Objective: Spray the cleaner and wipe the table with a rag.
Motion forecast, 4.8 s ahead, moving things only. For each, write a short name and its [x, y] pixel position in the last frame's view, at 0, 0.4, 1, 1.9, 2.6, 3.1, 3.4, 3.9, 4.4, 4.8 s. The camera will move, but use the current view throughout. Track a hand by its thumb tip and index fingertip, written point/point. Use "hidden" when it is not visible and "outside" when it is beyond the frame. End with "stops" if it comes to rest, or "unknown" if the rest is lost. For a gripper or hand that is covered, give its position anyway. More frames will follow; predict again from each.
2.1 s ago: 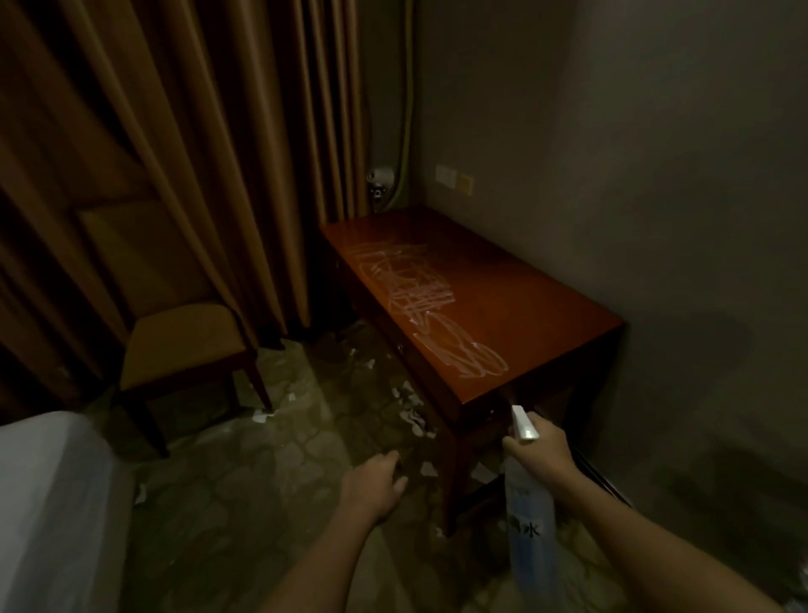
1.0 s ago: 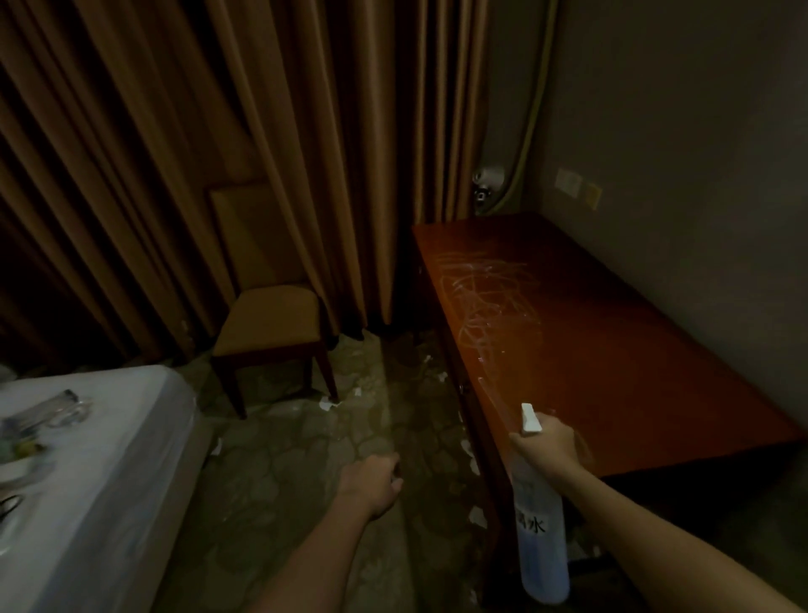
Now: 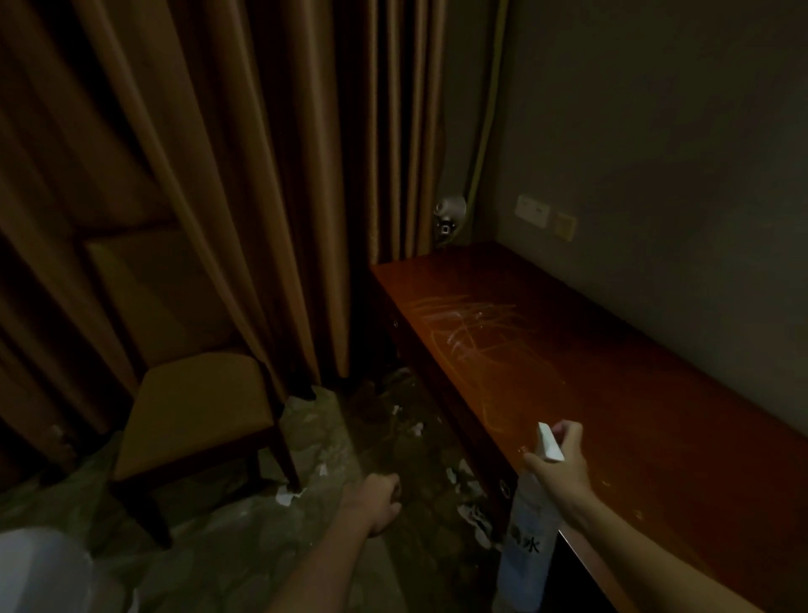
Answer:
clear spray bottle with white trigger: [530, 527] [511, 479] [470, 391] [459, 379] [447, 424] [477, 498] [495, 601] outside outside hidden
left hand: [399, 496]/[394, 491] [394, 454]/[393, 448] [383, 404]/[381, 403] [379, 371]/[382, 370] [391, 370]/[402, 370] [413, 392]/[426, 393] [425, 453]/[443, 452] [458, 524]/[475, 519] outside outside
right hand: [525, 458]/[547, 429] [494, 410]/[515, 378] [463, 347]/[477, 316] [460, 329]/[480, 307] [462, 369]/[488, 354] [504, 447]/[546, 444] [532, 522]/[574, 530] outside outside unknown

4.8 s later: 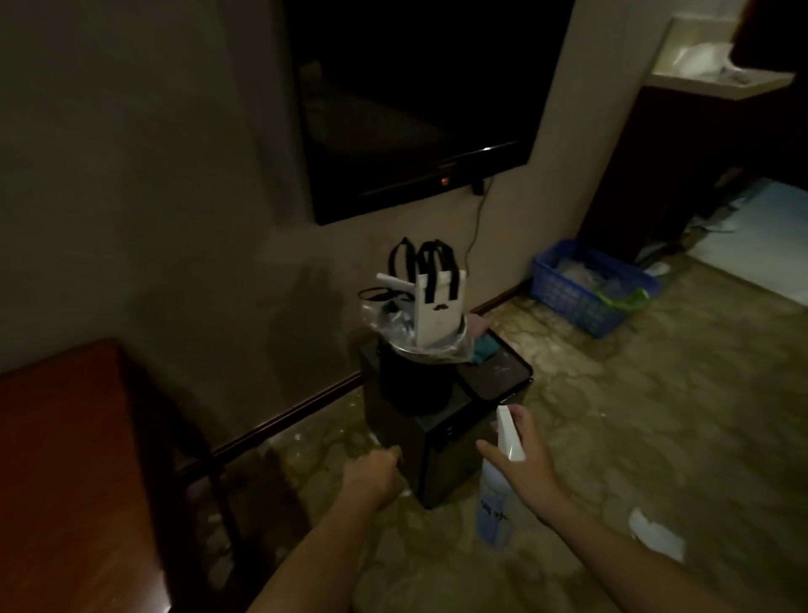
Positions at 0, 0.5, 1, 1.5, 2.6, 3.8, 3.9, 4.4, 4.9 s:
clear spray bottle with white trigger: [497, 487] [597, 407] [569, 343] [512, 336] stops
pink rag: [475, 326] [475, 326] [475, 326] [475, 326] [475, 326] [481, 319] [486, 317] [531, 300] [589, 317]
left hand: [400, 474]/[398, 462] [505, 409]/[495, 402] [524, 381]/[512, 379] [508, 374]/[497, 375] [539, 306]/[521, 324] [501, 337]/[485, 344] [506, 340]/[490, 346] [554, 332]/[533, 330] [641, 360]/[624, 366]
right hand: [477, 442]/[499, 408] [578, 370]/[587, 350] [550, 327]/[548, 319] [510, 341]/[500, 320] [531, 297]/[523, 292] [481, 314]/[483, 310] [486, 314]/[488, 309] [535, 296]/[531, 297] [596, 311]/[590, 310]

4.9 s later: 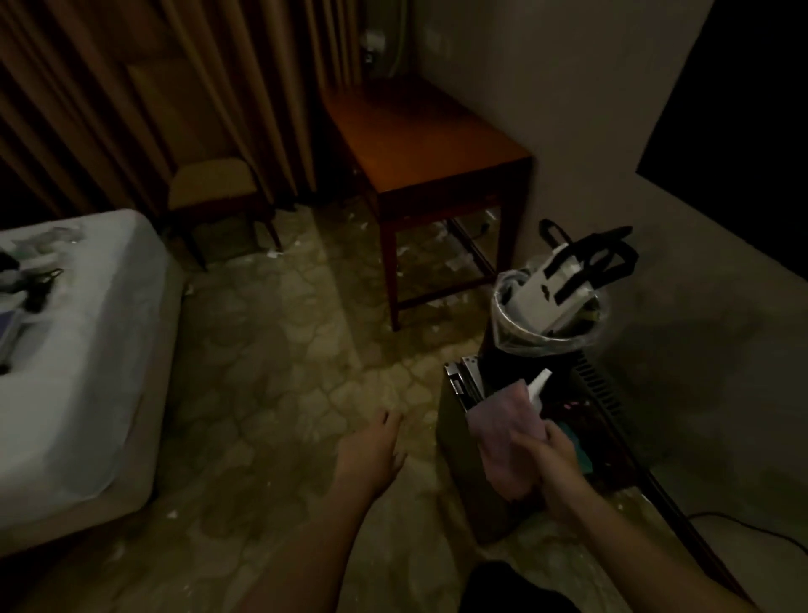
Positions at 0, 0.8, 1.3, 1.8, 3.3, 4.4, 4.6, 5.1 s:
pink rag: [508, 437] [399, 245] [362, 185] [368, 164] [389, 171] [370, 173] [384, 152] [389, 143]
left hand: [409, 444]/[403, 408] [329, 278]/[319, 262] [307, 206]/[304, 198] [328, 168]/[331, 161] [375, 157]/[385, 156] [360, 130]/[369, 131] [358, 129]/[366, 128] [365, 142]/[374, 136]
right hand: [509, 437]/[514, 431] [401, 241]/[405, 238] [363, 179]/[368, 177] [372, 160]/[382, 159] [387, 166]/[404, 171] [367, 166]/[382, 174] [386, 147]/[405, 149] [386, 140]/[402, 141]

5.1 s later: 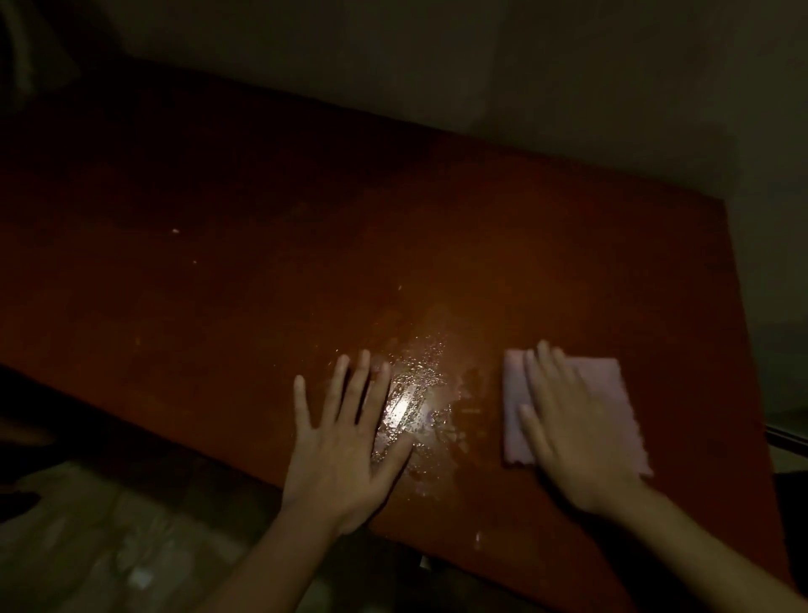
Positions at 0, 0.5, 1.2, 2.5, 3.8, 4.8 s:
pink rag: [571, 412] [546, 426] [535, 496] [419, 270] [268, 427] [343, 215]
left hand: [411, 429]/[382, 366] [407, 426]/[379, 367] [319, 410]/[315, 345] [283, 327]/[268, 282] [189, 349]/[196, 297] [236, 263]/[238, 232]
right hand: [521, 395]/[529, 346] [502, 418]/[502, 362] [492, 454]/[533, 406] [382, 256]/[407, 230] [226, 403]/[274, 362] [309, 195]/[342, 175]

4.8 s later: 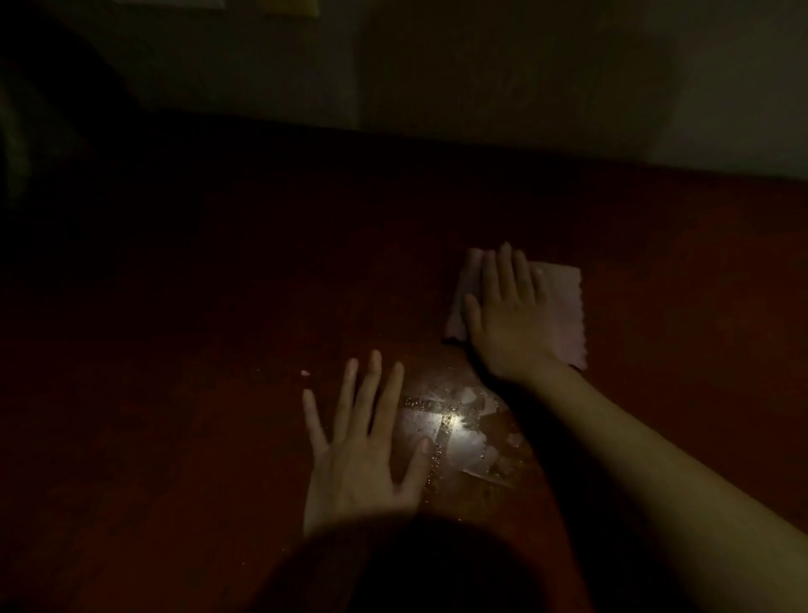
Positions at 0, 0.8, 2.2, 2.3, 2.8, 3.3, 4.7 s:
pink rag: [519, 308] [533, 532] [481, 418] [445, 358] [391, 304] [368, 324] [267, 576]
left hand: [428, 424]/[395, 360] [425, 470]/[398, 387] [277, 439]/[248, 370] [272, 429]/[245, 363] [261, 394]/[236, 336] [256, 392]/[230, 328] [111, 431]/[125, 370]
right hand: [473, 290]/[497, 248] [475, 510]/[496, 445] [432, 394]/[472, 326] [394, 331]/[434, 283] [344, 289]/[373, 247] [319, 311]/[353, 263] [214, 555]/[263, 486]

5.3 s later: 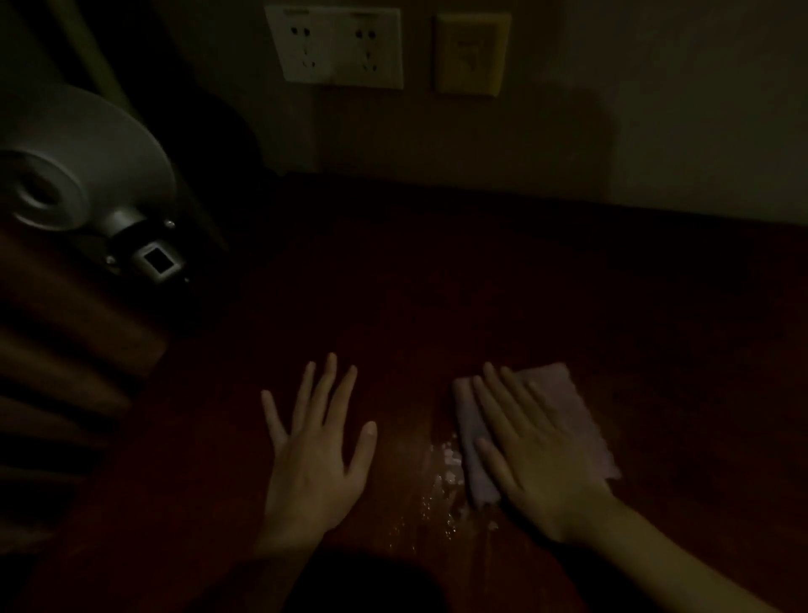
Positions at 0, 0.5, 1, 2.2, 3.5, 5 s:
pink rag: [532, 432] [512, 463] outside [453, 436] [396, 391] outside
left hand: [373, 413]/[351, 364] [360, 400]/[338, 353] [317, 469]/[307, 409] [269, 400]/[262, 339] [271, 346]/[279, 299] [142, 465]/[176, 427]
right hand: [480, 428]/[486, 381] [459, 461]/[460, 409] [460, 589]/[476, 508] [409, 423]/[438, 362] [351, 374]/[385, 327] [301, 609]/[357, 551]

